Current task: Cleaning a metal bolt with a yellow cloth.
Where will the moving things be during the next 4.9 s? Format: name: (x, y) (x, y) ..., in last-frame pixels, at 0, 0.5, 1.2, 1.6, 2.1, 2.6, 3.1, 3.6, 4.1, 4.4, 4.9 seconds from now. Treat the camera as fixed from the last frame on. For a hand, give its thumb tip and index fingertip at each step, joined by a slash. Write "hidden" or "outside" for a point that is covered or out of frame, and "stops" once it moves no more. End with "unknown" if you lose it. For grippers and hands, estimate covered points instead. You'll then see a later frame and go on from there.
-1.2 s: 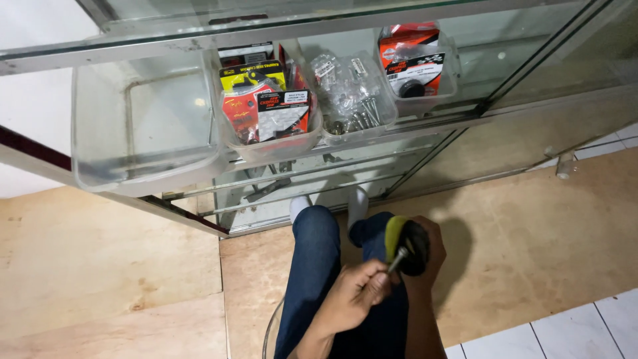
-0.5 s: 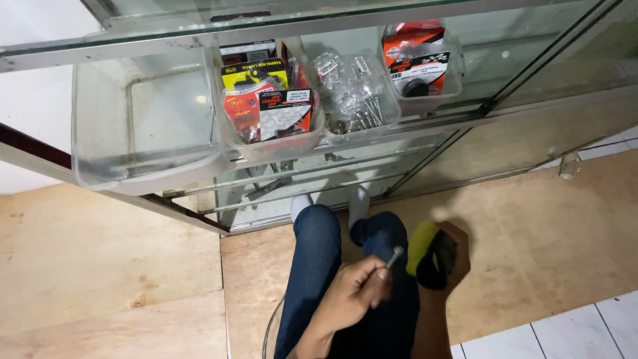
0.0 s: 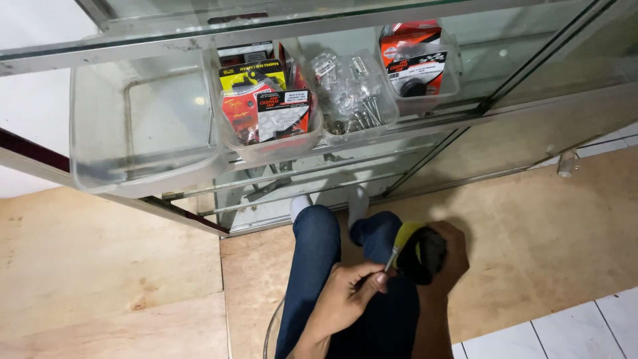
metal bolt: (391, 260) (390, 251) (394, 261) (394, 255) (394, 247) (389, 255) (388, 255) (396, 265) (396, 264) (388, 245) (394, 246)
yellow and black cloth: (419, 252) (410, 260) (427, 250) (402, 270) (400, 281) (410, 295) (424, 273) (424, 260) (417, 252) (395, 283) (396, 282)
left hand: (384, 274)/(389, 271) (381, 267)/(384, 273) (383, 277)/(385, 280) (382, 272)/(385, 275) (384, 272)/(387, 271) (381, 269)/(383, 279) (384, 273)/(390, 280) (385, 273)/(386, 286) (381, 266)/(381, 280) (380, 258)/(383, 265) (377, 264)/(382, 259)
right hand: (420, 236)/(433, 226) (414, 240)/(421, 230) (427, 237)/(435, 223) (405, 253)/(409, 241) (404, 266)/(409, 256) (414, 275)/(421, 264) (423, 253)/(431, 245) (390, 319)/(400, 311) (413, 280)/(416, 273) (401, 267)/(404, 256) (409, 261)/(411, 250)

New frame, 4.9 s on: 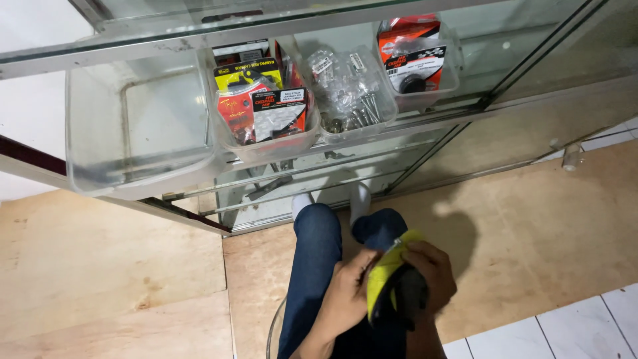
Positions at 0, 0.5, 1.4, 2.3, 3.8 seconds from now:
metal bolt: (394, 244) (392, 244) (378, 242) (397, 262) (380, 248)
yellow and black cloth: (396, 281) (397, 280) (411, 270) (416, 254) (406, 259)
left hand: (377, 263)/(382, 258) (380, 268)/(379, 261) (375, 262)/(378, 259) (384, 276)/(385, 285) (378, 259)/(378, 257)
right hand: (408, 260)/(411, 248) (409, 261)/(413, 247) (406, 251)/(411, 237) (413, 235)/(420, 226) (406, 241)/(415, 229)

